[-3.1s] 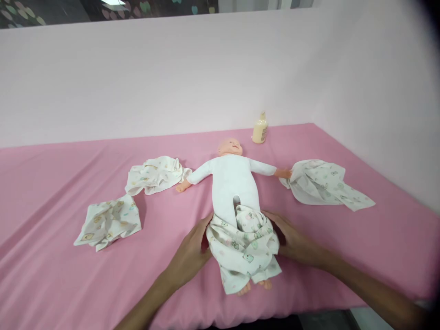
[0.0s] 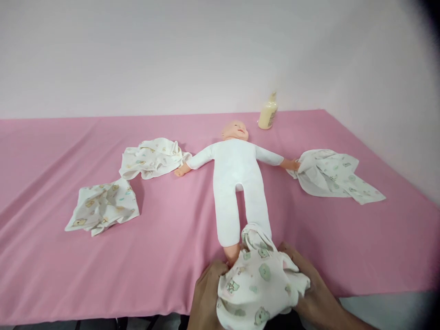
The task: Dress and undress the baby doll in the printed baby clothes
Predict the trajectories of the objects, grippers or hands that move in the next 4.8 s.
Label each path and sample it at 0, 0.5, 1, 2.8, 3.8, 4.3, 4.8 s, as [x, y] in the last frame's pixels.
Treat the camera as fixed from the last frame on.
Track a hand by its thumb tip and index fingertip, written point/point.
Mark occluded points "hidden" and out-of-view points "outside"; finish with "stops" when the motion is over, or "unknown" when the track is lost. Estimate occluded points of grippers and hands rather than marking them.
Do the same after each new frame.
green-print baby pants: [258, 282] [266, 293] [267, 305] outside outside outside [298, 285]
right hand: [277, 291]/[277, 278] [286, 267]/[280, 278] [290, 311]/[292, 295] [340, 295]/[374, 317] [376, 317]/[368, 260] [308, 224]/[303, 211] [281, 301]/[270, 265]

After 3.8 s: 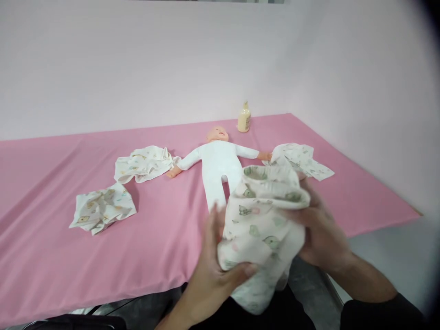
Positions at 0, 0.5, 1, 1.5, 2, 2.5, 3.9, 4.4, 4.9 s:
green-print baby pants: [263, 231] [245, 217] [251, 213] [275, 145] [279, 135] stops
white baby shirt with yellow print: [144, 164] [144, 164] [144, 164] [144, 164] [144, 164] [144, 164] [67, 121] [41, 189] [199, 182]
left hand: [254, 268]/[229, 212] [246, 228]/[243, 222] [246, 215]/[250, 211] [217, 222]/[212, 202] unknown
right hand: [279, 205]/[280, 185] [267, 189]/[268, 184] [249, 236]/[243, 220] [289, 148]/[287, 150] unknown

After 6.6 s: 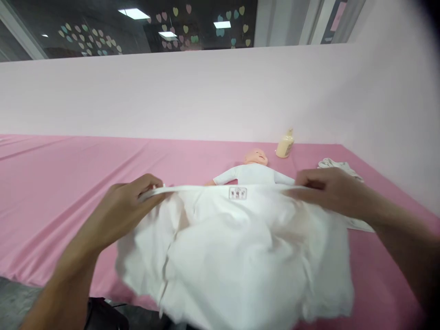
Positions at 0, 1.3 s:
white baby shirt with yellow print: [237, 249] [234, 205]
left hand: [169, 195]/[160, 193] [244, 183]/[244, 182]
right hand: [288, 196]/[307, 200] [269, 163]/[267, 165]

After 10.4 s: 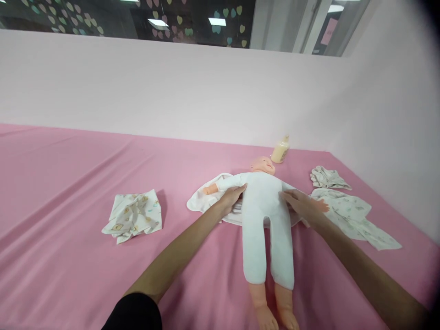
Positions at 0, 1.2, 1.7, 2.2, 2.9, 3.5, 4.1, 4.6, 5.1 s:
white baby shirt with yellow print: [225, 200] [222, 202] [221, 204] [219, 201] [222, 200] [228, 203] [231, 213] [228, 208] [230, 203]
left hand: [250, 185]/[248, 195] [210, 172]/[206, 173] [208, 174]/[205, 173] [211, 169]/[208, 169] [221, 164]/[220, 166] [229, 168]/[226, 172] [242, 180]/[240, 186] [240, 182]/[236, 186] [243, 178]/[239, 177]

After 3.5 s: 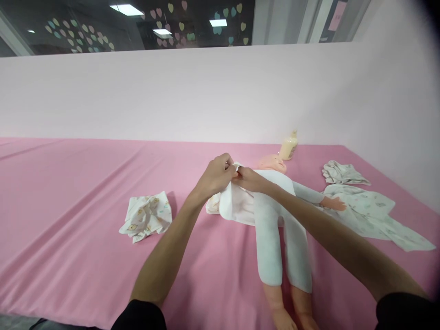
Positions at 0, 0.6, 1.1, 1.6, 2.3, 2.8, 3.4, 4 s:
white baby shirt with yellow print: [235, 202] [239, 211] [236, 206] [238, 201] [243, 194] [241, 191] [237, 185] [242, 181]
left hand: [235, 167]/[231, 171] [248, 178]/[246, 184] [247, 180]/[242, 185] [250, 176]/[246, 176] [269, 165]/[266, 166] [258, 159]/[257, 160] [276, 167]/[271, 163] [313, 195]/[312, 187]

